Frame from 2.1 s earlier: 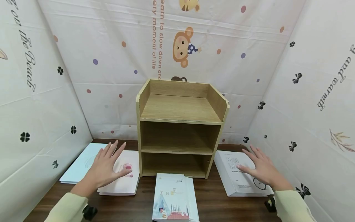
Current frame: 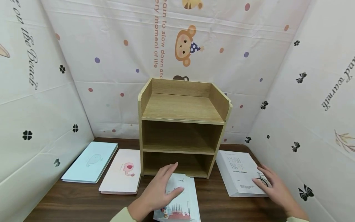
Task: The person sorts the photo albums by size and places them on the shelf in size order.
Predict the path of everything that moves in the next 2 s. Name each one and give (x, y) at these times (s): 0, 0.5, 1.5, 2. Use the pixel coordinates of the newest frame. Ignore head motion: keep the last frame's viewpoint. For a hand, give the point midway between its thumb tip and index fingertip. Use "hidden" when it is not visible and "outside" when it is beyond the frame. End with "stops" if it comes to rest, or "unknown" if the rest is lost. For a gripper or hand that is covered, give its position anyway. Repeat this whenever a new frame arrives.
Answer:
left hand: (182, 177) (191, 175) (210, 178) (218, 179)
right hand: (258, 175) (262, 177) (268, 176) (269, 176)

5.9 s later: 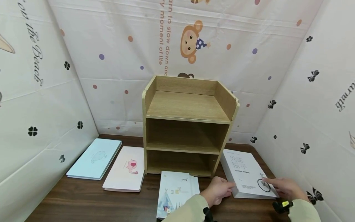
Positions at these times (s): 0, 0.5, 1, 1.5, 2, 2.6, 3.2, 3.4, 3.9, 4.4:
left hand: (235, 187) (234, 188) (238, 188) (239, 187) (238, 185) (237, 183) (236, 180) stops

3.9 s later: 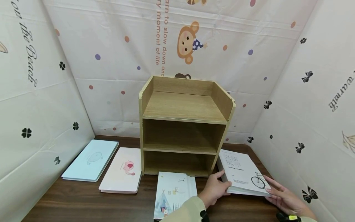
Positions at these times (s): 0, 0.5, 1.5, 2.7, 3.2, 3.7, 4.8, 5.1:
white album with bicycle cover: (241, 171) (241, 170) (243, 168) (247, 163) (249, 161) (250, 159) (253, 154) (254, 152)
left hand: (231, 179) (231, 178) (233, 175) (237, 171) (239, 169) (240, 166) (242, 160) (243, 158)
right hand: (270, 185) (269, 184) (272, 183) (277, 178) (280, 176) (281, 174) (285, 168) (286, 166)

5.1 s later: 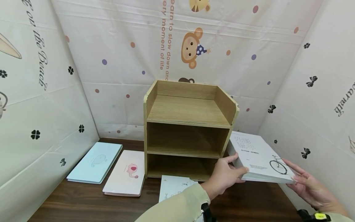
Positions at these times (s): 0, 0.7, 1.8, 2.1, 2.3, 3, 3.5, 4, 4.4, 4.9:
white album with bicycle cover: (258, 156) (260, 154) (263, 149) (264, 149) (264, 148) (267, 144) (268, 143) (269, 142) (270, 140) (273, 136)
left hand: (247, 162) (249, 160) (251, 155) (252, 155) (253, 153) (255, 150) (256, 148) (257, 146) (258, 143) (259, 139)
right hand: (291, 171) (295, 168) (299, 163) (300, 162) (300, 162) (303, 158) (305, 156) (308, 154) (311, 152) (313, 149)

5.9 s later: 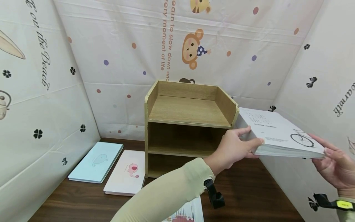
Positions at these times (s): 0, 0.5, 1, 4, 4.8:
white album with bicycle cover: (276, 131) (278, 129) (279, 125) (274, 103) (259, 102)
left hand: (262, 134) (264, 132) (266, 128) (254, 101) (237, 100)
right hand: (320, 143) (323, 141) (326, 137) (317, 111) (300, 109)

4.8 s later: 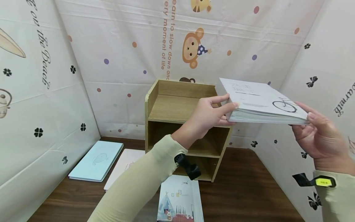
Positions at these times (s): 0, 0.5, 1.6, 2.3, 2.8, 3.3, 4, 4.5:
white album with bicycle cover: (259, 101) (251, 101) (229, 101) (221, 102) (216, 102) (210, 103) (202, 106) (198, 108)
left hand: (237, 99) (228, 100) (206, 101) (198, 102) (191, 103) (185, 103) (177, 106) (174, 109)
right hand: (301, 108) (292, 109) (267, 110) (258, 111) (251, 111) (244, 111) (235, 114) (230, 117)

